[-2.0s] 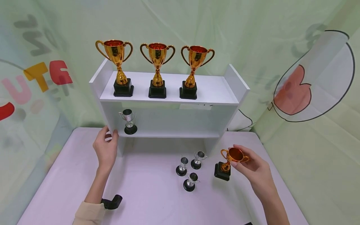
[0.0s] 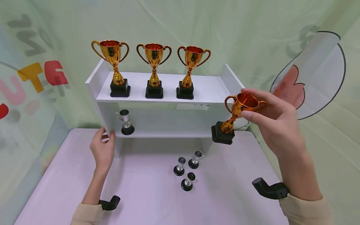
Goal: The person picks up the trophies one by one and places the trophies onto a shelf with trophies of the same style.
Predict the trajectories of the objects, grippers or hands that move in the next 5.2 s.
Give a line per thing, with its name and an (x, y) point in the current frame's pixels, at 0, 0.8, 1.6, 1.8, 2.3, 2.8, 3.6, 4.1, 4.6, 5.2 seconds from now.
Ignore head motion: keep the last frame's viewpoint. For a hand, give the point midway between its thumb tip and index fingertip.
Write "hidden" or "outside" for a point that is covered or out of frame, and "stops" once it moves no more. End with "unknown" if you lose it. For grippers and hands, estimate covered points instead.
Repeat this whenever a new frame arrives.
gold trophy with square black base: (233, 118) (233, 87) (222, 75) stops
right hand: (252, 102) (252, 67) (236, 56) (236, 55) (237, 56) (251, 60) (271, 99) (257, 125) (242, 147) (221, 164)

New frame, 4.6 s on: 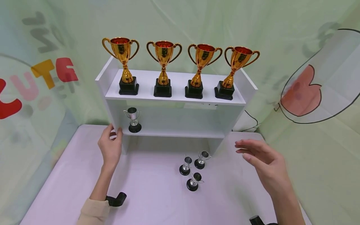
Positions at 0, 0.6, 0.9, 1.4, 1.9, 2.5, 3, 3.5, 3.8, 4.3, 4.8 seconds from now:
small silver trophy with round black base: (194, 182) (194, 182) (194, 182) (194, 182) (194, 182) (194, 182) (195, 184) (193, 183) (191, 181) (186, 172) (182, 158)
right hand: (252, 149) (228, 165) (218, 170) (210, 174) (206, 176) (203, 178) (204, 179) (202, 178) (200, 174) (195, 166) (191, 152)

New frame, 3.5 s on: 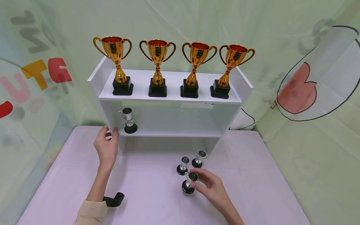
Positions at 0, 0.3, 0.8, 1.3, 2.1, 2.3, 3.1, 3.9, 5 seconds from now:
small silver trophy with round black base: (190, 183) (188, 181) (182, 172) (179, 158) (169, 143) (168, 141) (158, 127) (152, 121) (150, 120)
right hand: (199, 177) (197, 174) (192, 166) (188, 152) (178, 136) (177, 133) (165, 118) (158, 111) (165, 114)

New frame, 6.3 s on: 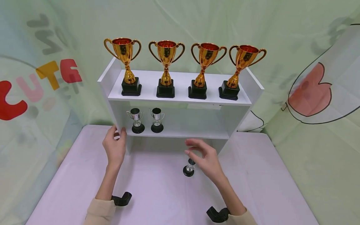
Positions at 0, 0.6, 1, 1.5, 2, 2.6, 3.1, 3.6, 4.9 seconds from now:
small silver trophy with round black base: (190, 168) (190, 168) (189, 167) (190, 167) (190, 167) (190, 166) (191, 161) (191, 156) (185, 132)
right hand: (195, 147) (197, 158) (199, 162) (199, 163) (199, 163) (199, 161) (200, 156) (202, 150) (194, 125)

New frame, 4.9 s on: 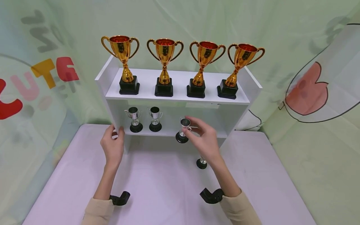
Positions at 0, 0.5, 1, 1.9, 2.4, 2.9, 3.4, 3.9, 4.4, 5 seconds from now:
small silver trophy with round black base: (183, 131) (179, 122) (177, 121) stops
right hand: (192, 124) (187, 115) (185, 112) (189, 116) (195, 124) (204, 133) (211, 144) (214, 150) (214, 152) (213, 154)

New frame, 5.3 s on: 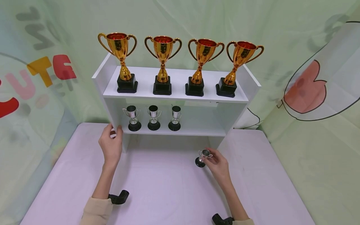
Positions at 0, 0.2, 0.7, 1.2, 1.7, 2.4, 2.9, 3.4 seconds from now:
small silver trophy with round black base: (202, 158) (203, 158) (203, 159) (203, 158) (203, 153) (202, 133) (199, 122) hidden
right hand: (212, 154) (212, 154) (213, 155) (213, 153) (213, 147) (212, 127) (210, 115) unknown

